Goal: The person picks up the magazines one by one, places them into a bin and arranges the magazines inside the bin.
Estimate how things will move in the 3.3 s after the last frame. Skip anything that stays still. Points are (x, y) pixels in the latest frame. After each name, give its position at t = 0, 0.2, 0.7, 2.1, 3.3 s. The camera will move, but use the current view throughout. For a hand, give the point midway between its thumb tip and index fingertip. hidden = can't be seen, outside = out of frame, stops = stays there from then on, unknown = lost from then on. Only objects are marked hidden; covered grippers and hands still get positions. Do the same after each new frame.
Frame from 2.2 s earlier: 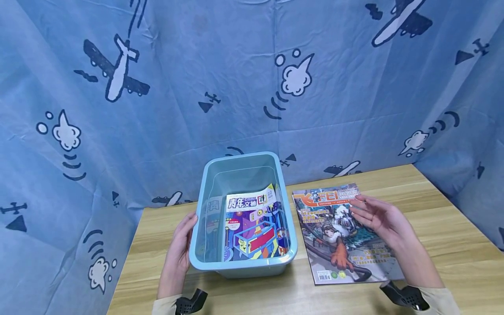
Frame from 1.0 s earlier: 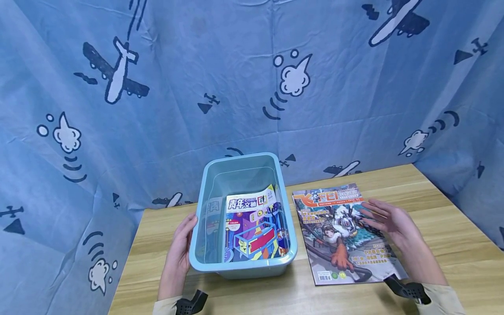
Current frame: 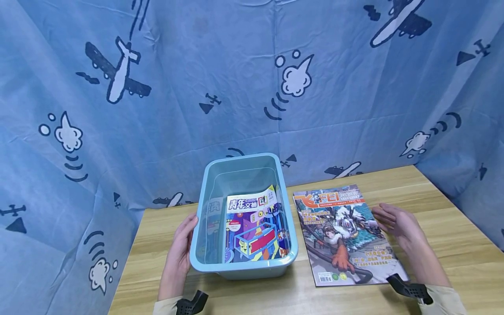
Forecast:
right hand: (389, 203) (387, 202) (387, 205) (375, 212) (379, 217)

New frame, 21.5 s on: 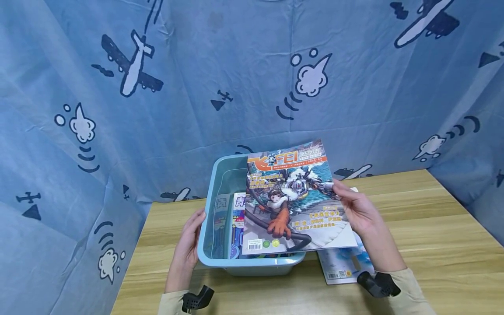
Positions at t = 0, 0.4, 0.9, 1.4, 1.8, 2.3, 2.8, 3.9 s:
magazine with orange title and comic-art cover: (292, 199) (292, 198) (293, 197) (289, 198) (287, 198) (284, 199) (280, 199) (270, 203)
right hand: (339, 182) (339, 182) (339, 181) (335, 181) (333, 182) (330, 182) (327, 183) (314, 184)

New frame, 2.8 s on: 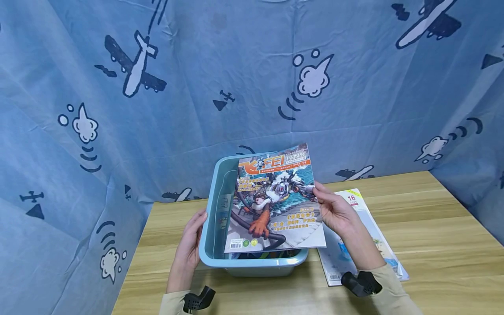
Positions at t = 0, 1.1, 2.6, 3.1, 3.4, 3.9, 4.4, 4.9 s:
magazine with orange title and comic-art cover: (275, 199) (266, 204) (259, 205) (259, 205) (259, 206) (258, 208) stops
right hand: (321, 184) (309, 185) (302, 185) (302, 183) (302, 184) (300, 184) stops

